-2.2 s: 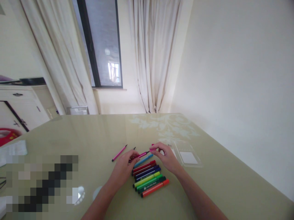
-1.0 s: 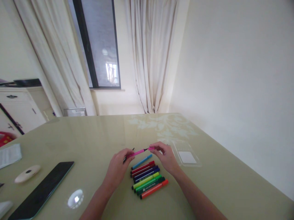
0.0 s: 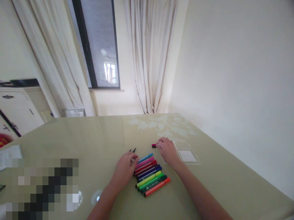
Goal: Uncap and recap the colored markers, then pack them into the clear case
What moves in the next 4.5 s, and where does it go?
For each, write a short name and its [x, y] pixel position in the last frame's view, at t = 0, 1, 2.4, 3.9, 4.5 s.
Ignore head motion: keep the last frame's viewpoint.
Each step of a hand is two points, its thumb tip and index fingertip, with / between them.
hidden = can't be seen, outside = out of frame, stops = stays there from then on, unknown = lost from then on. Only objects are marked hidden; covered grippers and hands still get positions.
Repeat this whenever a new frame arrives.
dark green marker: [154, 184] [154, 184] [154, 184] [154, 184] [161, 180]
bright green marker: [151, 182] [151, 182] [151, 182] [151, 182] [160, 177]
brown marker: [147, 168] [147, 168] [147, 168] [147, 168] [153, 165]
red marker: [146, 166] [146, 166] [146, 166] [146, 166] [153, 162]
pink marker: [145, 163] [145, 163] [145, 163] [145, 163] [152, 160]
light blue marker: [144, 159] [144, 159] [144, 159] [144, 159] [153, 158]
magenta marker: [130, 151] [141, 151] [143, 157] [143, 157] [150, 154]
black marker: [134, 150] hidden [133, 154] [151, 156] [159, 155]
magenta marker cap: [154, 146] [154, 148] [146, 153] hidden hidden
left hand: [136, 159]/[137, 160] [137, 154]/[140, 154] [128, 156]/[128, 156] [138, 156]/[139, 153] [156, 176]/[147, 155]
right hand: [158, 144]/[156, 146] [154, 148]/[152, 148] [155, 150]/[154, 151] [152, 153]/[148, 154] [170, 140]/[167, 137]

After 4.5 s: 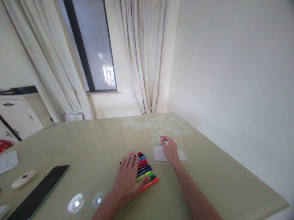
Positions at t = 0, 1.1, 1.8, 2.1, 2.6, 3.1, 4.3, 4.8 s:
orange marker: [147, 186] [127, 170] [126, 170] [126, 171] [127, 172] hidden [138, 154] [140, 152]
dark green marker: [150, 180] [128, 165] [125, 167] [124, 168] [128, 166] [130, 159] [108, 170] [108, 170]
bright green marker: [149, 177] hidden hidden [123, 165] [129, 163] [130, 157] [108, 166] [108, 166]
yellow marker: [143, 177] hidden hidden [124, 163] [129, 160] [129, 155] [110, 164] [110, 164]
dark blue marker: [143, 172] [124, 159] [125, 159] [126, 159] [130, 157] [129, 153] [119, 160] [119, 160]
dark purple marker: [143, 169] [123, 156] [125, 156] [126, 156] hidden hidden [119, 158] [119, 158]
brown marker: [142, 165] hidden hidden hidden hidden hidden [117, 156] [117, 156]
red marker: [142, 163] [123, 154] [125, 153] [126, 152] hidden hidden [117, 155] [117, 155]
pink marker: [142, 161] hidden hidden hidden hidden hidden [116, 153] [116, 153]
light blue marker: [142, 158] [123, 150] [125, 149] [125, 149] [125, 151] [116, 154] [115, 152] [115, 152]
magenta marker: [137, 155] [119, 149] [121, 147] [122, 147] [123, 148] [116, 149] stops
black marker: [140, 156] hidden hidden hidden hidden hidden [115, 150] [115, 150]
clear plastic case: [170, 153] [166, 154] [166, 154] [166, 154] [166, 153] [161, 156] [156, 160] [156, 160]
left hand: [146, 177]/[139, 156] [126, 158]/[119, 148] unknown
right hand: [162, 140]/[160, 137] [163, 146]/[162, 144] [162, 146]/[162, 145] [163, 146]/[162, 145] [162, 147]/[162, 145] [158, 148]/[157, 146] [142, 150]/[143, 147] [145, 146]/[143, 145]

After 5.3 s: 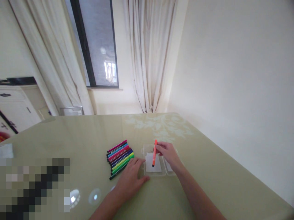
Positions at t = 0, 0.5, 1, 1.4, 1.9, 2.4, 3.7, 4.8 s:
orange marker: [155, 153] [147, 159] [147, 162] stops
dark green marker: [120, 170] [120, 170] [120, 170] [112, 176] [132, 160] [147, 149] [150, 162] [150, 163]
bright green marker: [123, 165] [123, 165] [123, 165] [123, 165] [123, 165] [123, 165] [123, 165] [145, 152]
left hand: [148, 178]/[147, 162] [149, 178]/[150, 162] [148, 177]/[150, 164] [140, 162]/[141, 160] [137, 158]/[136, 162] [141, 155]/[142, 154] [149, 177]/[153, 169] [142, 157]/[142, 157]
right hand: [155, 145]/[153, 147] [148, 151]/[147, 148] [148, 155]/[148, 157] [149, 154]/[148, 158] [144, 154]/[143, 154] [154, 142]/[153, 140] [151, 156]/[150, 158] [150, 144]/[150, 146]

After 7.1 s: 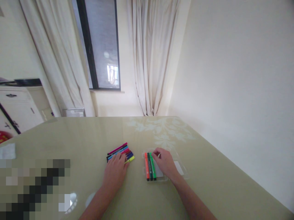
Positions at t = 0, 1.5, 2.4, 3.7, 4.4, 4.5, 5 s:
yellow marker: [128, 161] [155, 164] [150, 164] stops
dark blue marker: [129, 157] [129, 157] [128, 161] [153, 165] stops
dark purple marker: [128, 155] [128, 155] [128, 155] [128, 155] [130, 154] [137, 155] [160, 161]
left hand: [127, 161]/[127, 162] [149, 181]/[156, 169] [128, 161]/[127, 163] [151, 183]/[158, 171] [129, 158]/[130, 161] [135, 157]/[136, 163] [154, 183]/[158, 168]
right hand: [153, 154]/[152, 157] [153, 156]/[152, 156] [155, 152]/[154, 155] [154, 157]/[153, 159] [151, 153]/[150, 157] [146, 154]/[145, 158] [157, 151]/[158, 157]

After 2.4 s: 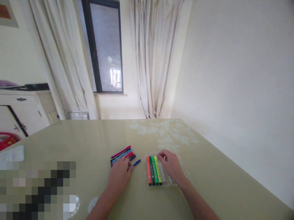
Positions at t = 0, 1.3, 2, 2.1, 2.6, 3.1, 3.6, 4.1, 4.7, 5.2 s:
dark blue marker: [134, 165] [158, 170] stops
dark purple marker: [131, 158] [131, 158] [136, 158] [143, 159] [166, 165] [161, 170] [161, 171] [156, 169] stops
brown marker: [129, 156] [129, 156] [129, 156] [129, 156] [129, 156] [129, 156] [129, 156] [130, 160] [134, 155] [162, 157]
clear plastic case: [166, 170] [166, 170] [166, 170] [166, 170] [166, 170] [166, 170] [163, 170] [160, 171] [155, 171] [154, 171]
left hand: [132, 165]/[131, 167] [156, 188]/[162, 175] [133, 161]/[134, 165] [138, 161]/[140, 167] [158, 188]/[162, 172] [155, 188]/[161, 175] [158, 187]/[161, 175] [124, 160]/[124, 160] [128, 157]/[130, 162] [153, 179]/[155, 169]
right hand: [159, 156]/[158, 159] [158, 161]/[157, 163] [154, 157]/[154, 161] [150, 158]/[149, 162] [161, 155]/[162, 161] [159, 161]/[156, 158] [159, 160]/[155, 157] [158, 160]/[155, 159] [152, 158]/[149, 159] [161, 147]/[158, 149]

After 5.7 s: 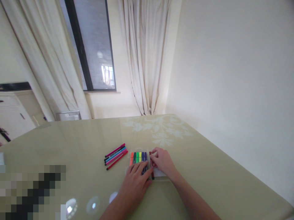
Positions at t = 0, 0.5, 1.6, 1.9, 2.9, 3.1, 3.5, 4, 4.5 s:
red marker: [117, 160] [117, 160] [148, 154] [158, 160] [153, 166] stops
pink marker: [116, 157] [116, 157] [116, 157] [116, 157] [116, 157] [121, 153] [120, 155] [135, 156] [148, 160]
left hand: [148, 178]/[153, 168] [133, 161]/[136, 159] [145, 168]/[146, 164] [151, 181]/[154, 167] [146, 173]/[150, 164] [122, 158]/[123, 155] [118, 159]/[117, 159] [131, 156]/[133, 163] [144, 165]/[147, 161]
right hand: [151, 156]/[149, 156] [153, 154]/[152, 157] [151, 145]/[150, 150] [155, 148]/[156, 153] [154, 155]/[154, 157] [154, 153]/[154, 156] [154, 152]/[154, 155] [146, 153]/[145, 156] [147, 147]/[147, 152]

